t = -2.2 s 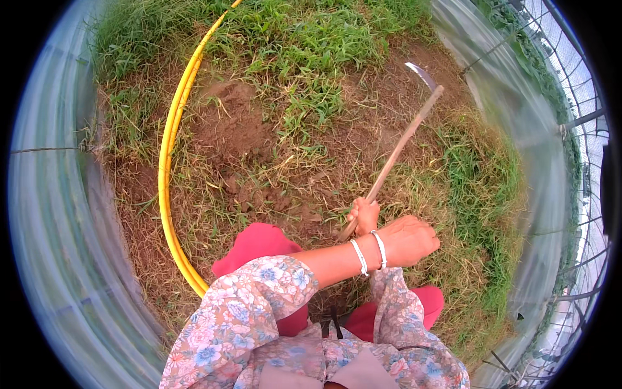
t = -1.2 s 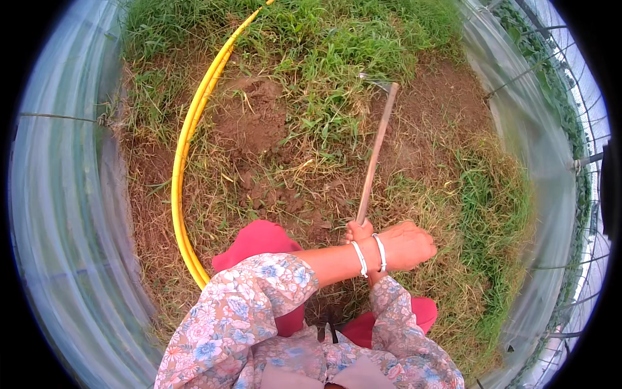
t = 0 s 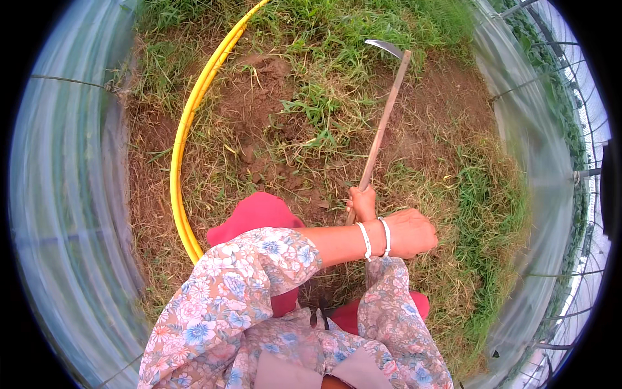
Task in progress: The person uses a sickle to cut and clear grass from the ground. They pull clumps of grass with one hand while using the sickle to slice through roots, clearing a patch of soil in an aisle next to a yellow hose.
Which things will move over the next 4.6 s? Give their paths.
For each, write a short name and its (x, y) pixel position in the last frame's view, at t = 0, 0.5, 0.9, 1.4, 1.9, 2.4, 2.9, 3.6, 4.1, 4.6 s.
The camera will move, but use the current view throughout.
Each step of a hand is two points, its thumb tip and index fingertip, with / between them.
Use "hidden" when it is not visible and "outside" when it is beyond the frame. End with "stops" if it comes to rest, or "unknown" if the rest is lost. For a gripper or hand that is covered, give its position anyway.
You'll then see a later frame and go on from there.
wooden-handled sickle: (384, 122) (445, 218) (377, 156) (462, 197) (342, 175) (339, 180) (370, 155) (455, 208) (472, 274) (458, 272)
clump of leafy green grass: (321, 114) (345, 146) (353, 168) (417, 176) (421, 181) (421, 181) (421, 181) (421, 181) (447, 209) (441, 218)
left hand: (414, 245)/(419, 242) (424, 253)/(427, 250) (416, 254)/(419, 252) (419, 251)/(422, 248) (414, 250)/(417, 246) (412, 240)/(414, 236) (417, 261)/(420, 258) (397, 283)/(399, 281) (399, 284)/(401, 281) (394, 291)/(395, 288)
right hand: (351, 189)/(355, 190) (454, 302)/(462, 294) (413, 239)/(420, 231) (446, 290)/(452, 283) (331, 248)/(333, 250) (339, 251)/(342, 250) (392, 249)/(400, 237) (439, 296)/(448, 290) (430, 343)/(435, 340) (450, 342)/(457, 335)

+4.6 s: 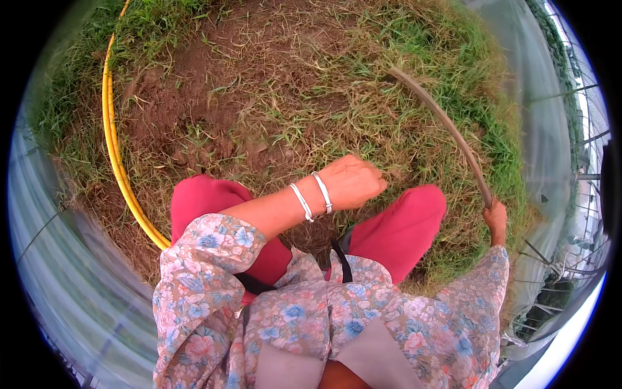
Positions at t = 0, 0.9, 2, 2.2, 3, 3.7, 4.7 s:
wooden-handled sickle: (452, 129) (382, 115) (301, 66) (248, 93) (230, 60) (251, 30) (223, 137)
clump of leafy green grass: (384, 83) (371, 34) hidden hidden hidden hidden hidden
left hand: (368, 190)/(368, 186) (374, 190)/(372, 186) (341, 141)/(340, 136) (339, 147)/(338, 141) (337, 144)/(335, 139) (318, 118)/(316, 113) (363, 134)/(361, 131)
right hand: (486, 208)/(490, 197) (452, 193)/(453, 186) (320, 165)/(321, 166) (284, 169)/(286, 174) (245, 139)/(248, 142) (281, 133)/(285, 131) (287, 200)/(290, 197)

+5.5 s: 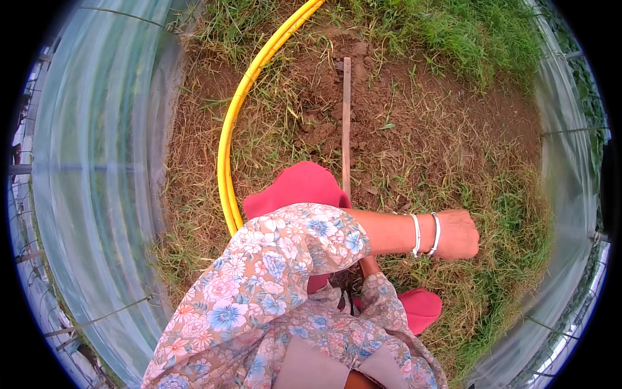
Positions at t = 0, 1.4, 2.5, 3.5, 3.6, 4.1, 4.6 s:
wooden-handled sickle: (346, 146) (434, 156) (469, 140) (372, 161) (375, 181) (381, 187) (431, 152)
left hand: (457, 251)/(457, 246) (464, 275)/(465, 272) (456, 282)/(458, 277) (452, 272)/(455, 268) (456, 266)/(458, 261) (461, 267)/(462, 263) (463, 283)/(464, 280)
right hand: (343, 235)/(343, 235) (391, 251)/(393, 245) (400, 157)/(399, 160) (352, 233)/(353, 232) (353, 269)/(357, 266) (364, 256)/(367, 249) (386, 230)/(388, 228)

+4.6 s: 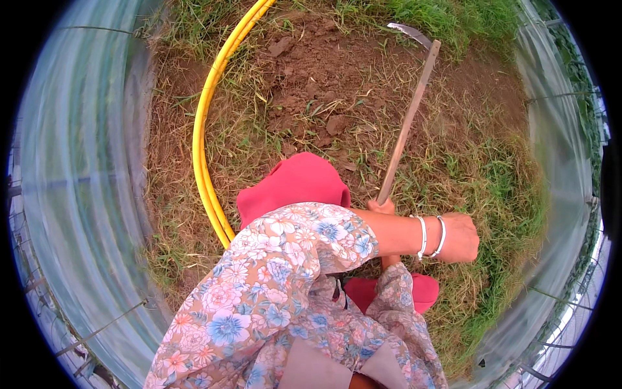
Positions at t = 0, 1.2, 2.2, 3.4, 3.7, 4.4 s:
wooden-handled sickle: (408, 122) (366, 184) (411, 190) (398, 203) (391, 207) (390, 207)
weed sprig with long root: hidden hidden (322, 114) (322, 114) (330, 118) (453, 92)
left hand: (455, 254)/(456, 250) (473, 260)/(474, 261) (465, 254)/(466, 253) (334, 104)/(343, 79) (321, 146)/(342, 108) (436, 106)/(444, 82)
right hand: (370, 206)/(372, 204) (368, 296)/(371, 290) (389, 297)/(393, 293) (379, 276)/(383, 274) (370, 283)/(375, 280) (368, 273)/(374, 271)

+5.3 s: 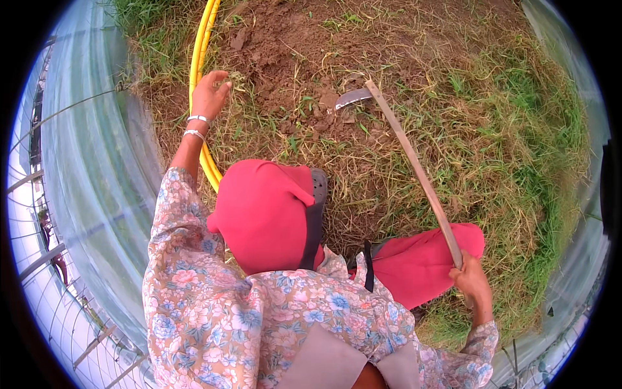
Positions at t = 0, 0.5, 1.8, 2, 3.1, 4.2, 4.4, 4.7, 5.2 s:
wooden-handled sickle: (415, 163) (378, 72) (309, 78) (316, 72) (333, 90) (354, 45) (293, 114) (351, 71) (339, 86)
left hand: (230, 85)/(226, 77) (181, 123)/(178, 94) (355, 236)/(369, 222) (349, 233)/(366, 215) (356, 241)/(365, 219) (342, 252)/(345, 234) (347, 245)/(352, 228) (360, 245)/(362, 230) (359, 249)/(363, 230)
right hand: (452, 271)/(456, 258) (421, 177)/(430, 165) (328, 141)/(333, 137) (343, 131)/(346, 128) (357, 171)/(363, 165) (339, 144)/(346, 139) (327, 188)/(334, 174) (356, 175)/(361, 169) (361, 181)/(366, 174)

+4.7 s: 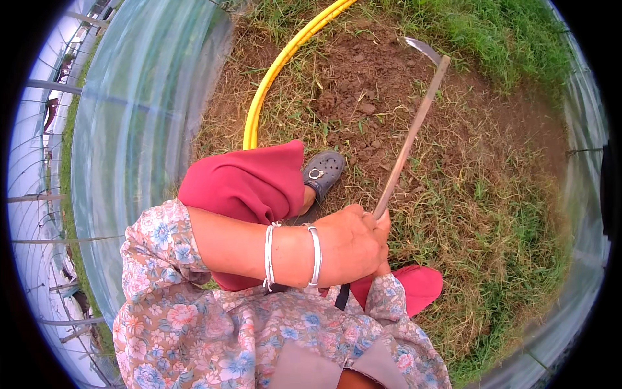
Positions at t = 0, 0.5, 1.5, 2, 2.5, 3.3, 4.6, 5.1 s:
wooden-handled sickle: (414, 131) (398, 136) (348, 142) (421, 115) (399, 125) (355, 169) (455, 177) (426, 198)
left hand: (362, 256)/(371, 246) (362, 258)/(374, 246) (349, 256)/(365, 240) (346, 251)/(365, 230) (349, 264)/(370, 241) (354, 263)/(364, 247) (324, 68)/(332, 53) (335, 123)/(330, 90)
right hand: (366, 210)/(372, 209) (367, 217)/(373, 215) (356, 231)/(360, 227) (373, 200)/(380, 199) (371, 218)/(375, 216) (374, 246)/(377, 244) (433, 240)/(437, 239) (388, 255)/(393, 256)

